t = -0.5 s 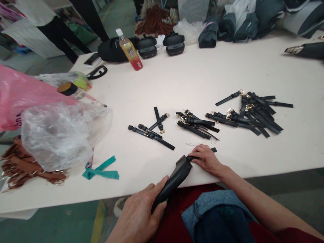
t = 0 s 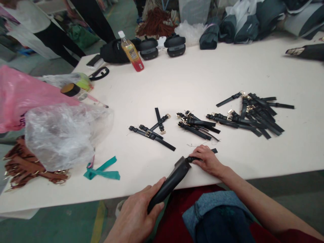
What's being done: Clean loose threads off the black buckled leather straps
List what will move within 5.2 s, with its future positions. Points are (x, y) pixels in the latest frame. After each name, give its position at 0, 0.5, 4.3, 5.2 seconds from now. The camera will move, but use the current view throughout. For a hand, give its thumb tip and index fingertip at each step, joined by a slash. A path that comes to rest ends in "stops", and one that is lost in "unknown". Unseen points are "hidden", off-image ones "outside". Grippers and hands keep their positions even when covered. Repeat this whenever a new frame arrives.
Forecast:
black electric thread trimmer with hose: (171, 182) (174, 180) (145, 174) (126, 164)
black leather strap with gold buckle: hidden hidden (211, 130) (176, 168)
left hand: (159, 203)/(165, 179) (162, 202)/(169, 178) (138, 193)/(137, 181) (120, 180)/(118, 173)
right hand: (192, 161)/(189, 157) (194, 161)/(189, 157) (205, 129)/(203, 129) (162, 173)/(162, 174)

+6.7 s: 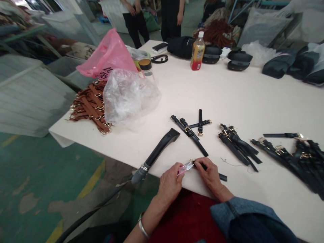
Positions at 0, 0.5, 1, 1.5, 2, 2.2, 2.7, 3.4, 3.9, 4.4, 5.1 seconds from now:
pink thread snips with teal ribbon: (184, 169) (188, 171) (188, 171) (186, 168) (182, 168) (182, 168) (181, 168) (181, 168) (186, 169) (209, 177) (218, 182)
black leather strap with gold buckle: (209, 170) (208, 171) (208, 172) (207, 171) (207, 170) (205, 169) (259, 161) hidden hidden hidden hidden
black leather strap with gold buckle: hidden hidden hidden hidden hidden hidden hidden (268, 158) (268, 158) (268, 158) (258, 167)
left hand: (183, 175)/(186, 170) (189, 174)/(191, 168) (189, 172)/(191, 169) (185, 173)/(187, 168) (184, 170)/(184, 171) (185, 170)/(185, 172) (184, 172)/(184, 172) (186, 172)/(184, 172) (193, 174)/(189, 173) (222, 180)/(218, 181) (230, 185)/(226, 186)
right hand: (196, 163)/(195, 165) (196, 162)/(195, 166) (195, 163)/(195, 167) (212, 165)/(214, 174) (212, 177)/(208, 167) (204, 171)/(201, 167) (262, 164)/(260, 159) (245, 165)/(241, 160) (238, 186)/(236, 187) (238, 181)/(238, 175) (237, 179)/(233, 181)

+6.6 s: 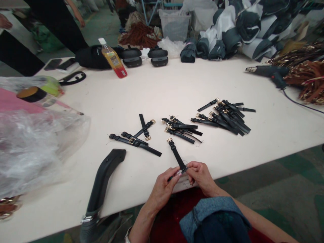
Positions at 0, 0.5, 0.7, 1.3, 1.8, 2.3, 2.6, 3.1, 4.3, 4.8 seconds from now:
pink thread snips with teal ribbon: (179, 173) (178, 173) (177, 174) (171, 179) (174, 171) (174, 173) (168, 171) (167, 174) (155, 184) (159, 184)
black leather strap with gold buckle: (177, 155) (176, 155) (175, 156) (175, 160) (175, 160) (175, 160) (175, 160) (175, 160) (174, 177) (171, 185)
left hand: (180, 175)/(184, 170) (178, 175)/(182, 169) (177, 175)/(181, 170) (169, 183)/(173, 178) (172, 177)/(174, 170) (171, 178)/(175, 174) (166, 176)/(169, 169) (165, 178)/(168, 171) (153, 194)/(155, 180) (156, 195)/(157, 179)
right hand: (185, 170)/(185, 171) (183, 169)/(185, 173) (181, 172)/(185, 175) (193, 173)/(190, 165) (184, 168)/(184, 171) (186, 168)/(185, 173) (197, 185)/(199, 183) (209, 194)/(208, 195) (163, 169)/(166, 178) (164, 186)/(159, 184)

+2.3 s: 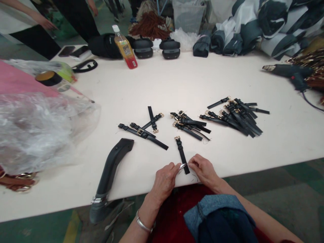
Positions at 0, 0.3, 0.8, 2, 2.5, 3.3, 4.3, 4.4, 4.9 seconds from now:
pink thread snips with teal ribbon: (180, 167) (174, 165) (173, 167) (163, 175) (166, 176) (165, 173) (141, 185) (143, 186) (142, 192)
black leather strap with gold buckle: (182, 155) (182, 155) (182, 155) (182, 171) (179, 178) (179, 176) (176, 155) (176, 158) (183, 160)
left hand: (177, 171)/(181, 168) (173, 169)/(175, 163) (172, 170)/(174, 165) (161, 184)/(163, 172) (164, 185)/(165, 171) (162, 184)/(162, 170) (142, 192)/(143, 182) (142, 192)/(143, 182) (147, 193)/(144, 183)
right hand: (192, 164)/(192, 168) (203, 181)/(204, 179) (213, 191)/(213, 192) (172, 162)/(173, 170) (173, 178)/(167, 176) (169, 176)/(166, 174) (173, 164)/(168, 167) (177, 167)/(171, 171) (203, 149)/(201, 145)

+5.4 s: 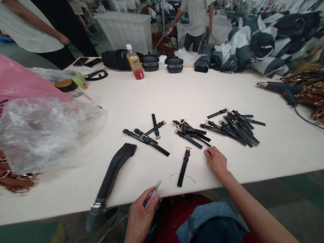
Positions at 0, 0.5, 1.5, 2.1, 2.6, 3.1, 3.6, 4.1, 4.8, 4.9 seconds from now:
pink thread snips with teal ribbon: (152, 194) (154, 195) (153, 199) (158, 195) (104, 183) (58, 171) (71, 175) stops
black leather strap with gold buckle: (184, 167) (184, 167) (184, 167) (184, 167) (184, 167) (184, 166) (180, 176) (173, 180) (177, 176) (176, 176)
left hand: (158, 194)/(156, 188) (160, 194)/(159, 188) (159, 198)/(159, 192) (163, 195)/(163, 189) unknown
right hand: (207, 152)/(206, 155) (193, 178)/(192, 181) unknown

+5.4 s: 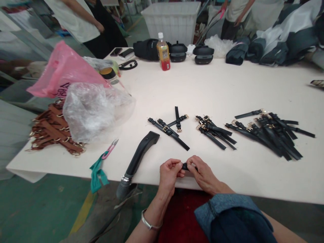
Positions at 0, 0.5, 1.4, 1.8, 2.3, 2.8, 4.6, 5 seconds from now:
black electric thread trimmer with hose: (138, 158) (138, 158) (138, 158) (138, 158) (138, 158) (138, 159) (169, 185) (172, 184)
left hand: (183, 163)/(181, 162) (185, 168)/(186, 167) (181, 167)/(182, 169) (179, 165)/(182, 168) (178, 161)/(180, 162) (144, 162)/(137, 154) (174, 189)/(165, 171) (179, 183)/(169, 165)
right hand: (189, 166)/(189, 169) (187, 163)/(187, 165) (185, 170)/(187, 170) (184, 170)/(184, 167) (183, 165)/(183, 167) (182, 163)/(182, 165) (186, 156)/(185, 158) (186, 155)/(185, 157)

